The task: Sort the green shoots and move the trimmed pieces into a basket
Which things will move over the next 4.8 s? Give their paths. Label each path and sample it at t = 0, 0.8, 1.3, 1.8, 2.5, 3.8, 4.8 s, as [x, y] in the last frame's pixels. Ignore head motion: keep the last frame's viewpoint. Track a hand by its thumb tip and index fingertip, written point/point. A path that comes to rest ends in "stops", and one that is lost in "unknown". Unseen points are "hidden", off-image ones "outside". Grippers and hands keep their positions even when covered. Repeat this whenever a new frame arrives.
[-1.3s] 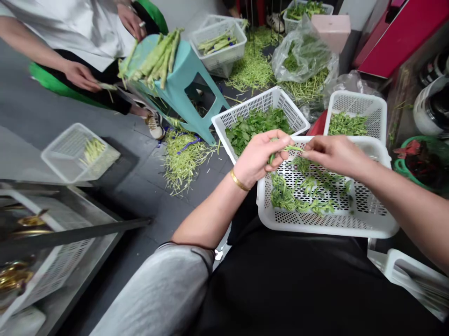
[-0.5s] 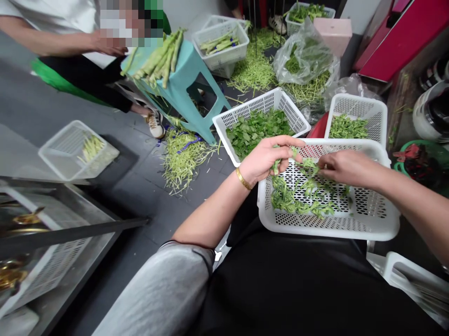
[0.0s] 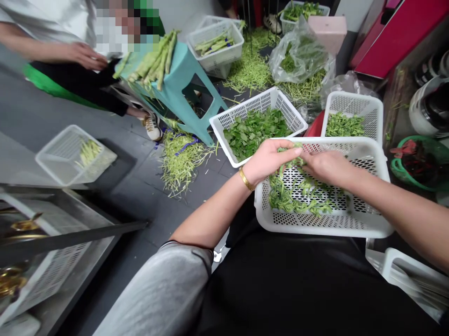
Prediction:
bunch of green shoots: [286, 161] [286, 164] [285, 163] [286, 171] [290, 167] [282, 154] [286, 161]
left hand: [314, 149]/[297, 158] [317, 139]/[295, 154] [316, 142]/[298, 154] [316, 165]/[297, 161] [313, 174]/[304, 165] [294, 127]/[292, 135] [310, 142]/[296, 151]
right hand: [309, 165]/[307, 164] [305, 166]/[307, 170] [310, 184]/[313, 187] [314, 176]/[314, 178] [309, 184]/[314, 188] [331, 187]/[325, 190] [314, 198]/[314, 203]

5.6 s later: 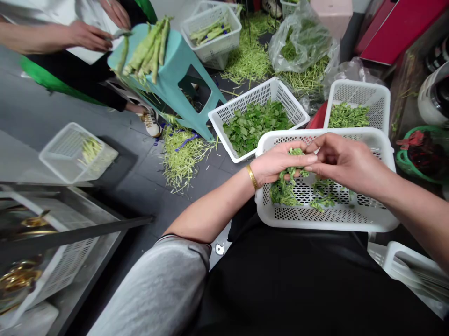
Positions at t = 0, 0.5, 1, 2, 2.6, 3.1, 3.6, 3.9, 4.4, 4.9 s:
bunch of green shoots: [294, 165] [330, 124] hidden hidden hidden hidden hidden hidden hidden hidden
bunch of green shoots: hidden hidden hidden hidden [268, 149] [281, 151] [263, 146] [276, 157] [281, 159] [283, 155]
left hand: [332, 164]/[310, 159] [363, 106]/[347, 109] [406, 40]/[374, 67] [287, 129]/[286, 140] [289, 128]/[286, 141] [298, 156]/[283, 155] [277, 116]/[275, 140] [291, 113]/[292, 145] [297, 128]/[291, 146] [303, 132]/[289, 149]
right hand: [302, 165]/[310, 155] [317, 206]/[318, 210] [314, 204]/[313, 205] [299, 169]/[298, 170] [287, 146]/[291, 148] [285, 140]/[296, 147] [288, 160]/[290, 161] [276, 154]/[288, 152] [289, 165]/[296, 168] [301, 140]/[307, 161]

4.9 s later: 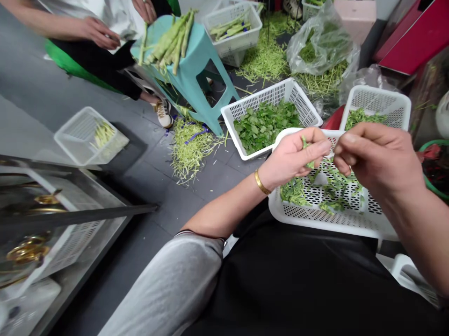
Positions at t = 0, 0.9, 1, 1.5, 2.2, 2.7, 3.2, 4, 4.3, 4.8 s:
bunch of green shoots: [308, 155] [292, 150] [295, 152] [290, 146] [296, 145] [300, 142] [312, 150] [308, 143] [307, 146] [310, 151]
left hand: [334, 134]/[314, 149] [315, 129]/[303, 140] [318, 136]/[308, 143] [303, 142]/[308, 139] [326, 133]/[308, 148] [326, 139]/[315, 144] [333, 143]/[312, 151] [334, 138]/[317, 149] [334, 147]/[324, 154] [334, 163]/[321, 157]
right hand: [330, 141]/[330, 163] [315, 160]/[315, 162] [316, 160]/[317, 163] [296, 167]/[302, 173] [307, 183]/[303, 175] [308, 178]/[310, 182] [318, 174]/[321, 170] [320, 161]/[332, 163] [333, 176]/[338, 174] [353, 159]/[353, 150]

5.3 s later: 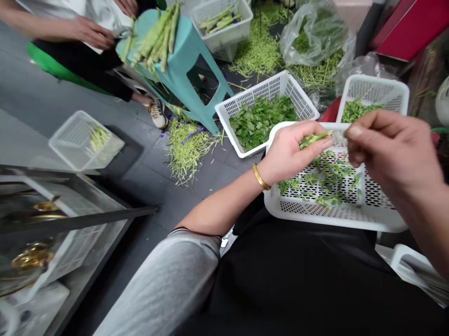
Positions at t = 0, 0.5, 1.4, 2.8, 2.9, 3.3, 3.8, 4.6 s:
bunch of green shoots: [311, 141] [293, 149] [301, 136] [304, 146] [305, 146] [308, 145] [306, 149] [312, 152]
left hand: [339, 138]/[320, 144] [321, 136]/[317, 141] [331, 126]/[308, 132] [342, 134]/[315, 137] [339, 129]/[317, 132] [344, 128]/[317, 135] [339, 150]/[315, 143] [347, 169]/[318, 156]
right hand: [340, 137]/[350, 146] [321, 170]/[324, 173] [310, 148]/[319, 151] [313, 143]/[324, 144] [314, 145]/[323, 148] [322, 159]/[331, 168] [326, 154]/[325, 158] [331, 144]/[338, 154]

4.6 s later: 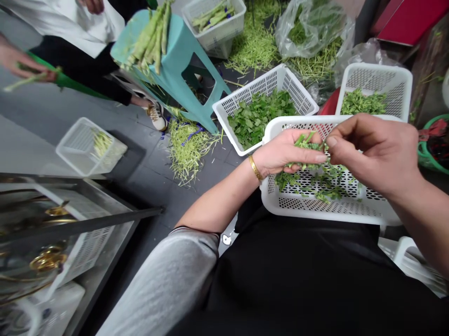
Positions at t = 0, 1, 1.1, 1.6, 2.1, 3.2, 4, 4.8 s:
bunch of green shoots: [306, 147] [308, 148] [304, 146] [310, 160] [293, 142] [285, 134] [282, 134] [293, 144]
left hand: [342, 163]/[314, 150] [342, 145]/[317, 147] [340, 140]/[315, 145] [339, 172]/[324, 163] [318, 112]/[302, 133] [307, 135]/[298, 131] [297, 126]/[297, 117] [326, 142]/[315, 142]
right hand: [325, 137]/[332, 148] [325, 170]/[332, 175] [324, 176]/[331, 179] [344, 169]/[344, 173] [339, 171]/[339, 176] [302, 170]/[305, 173] [292, 168]/[291, 171] [333, 150]/[337, 156]

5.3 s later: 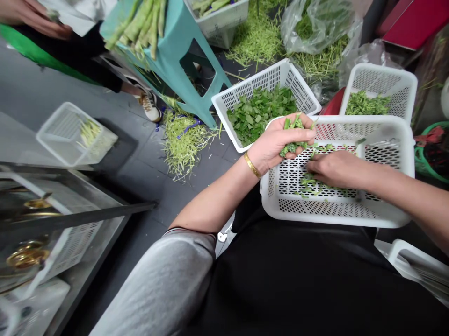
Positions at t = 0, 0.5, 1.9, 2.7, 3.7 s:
bunch of green shoots: [295, 136] [300, 140] [310, 154] [316, 154] [399, 72]
left hand: [326, 130]/[310, 128] [333, 128]/[321, 139] [336, 164]/[323, 160] [340, 169]/[321, 158] [439, 76]/[416, 71]
right hand: [310, 173]/[309, 176] [316, 178]/[318, 182] [331, 150]/[337, 155] [330, 166]/[341, 168] [326, 201]/[327, 202]

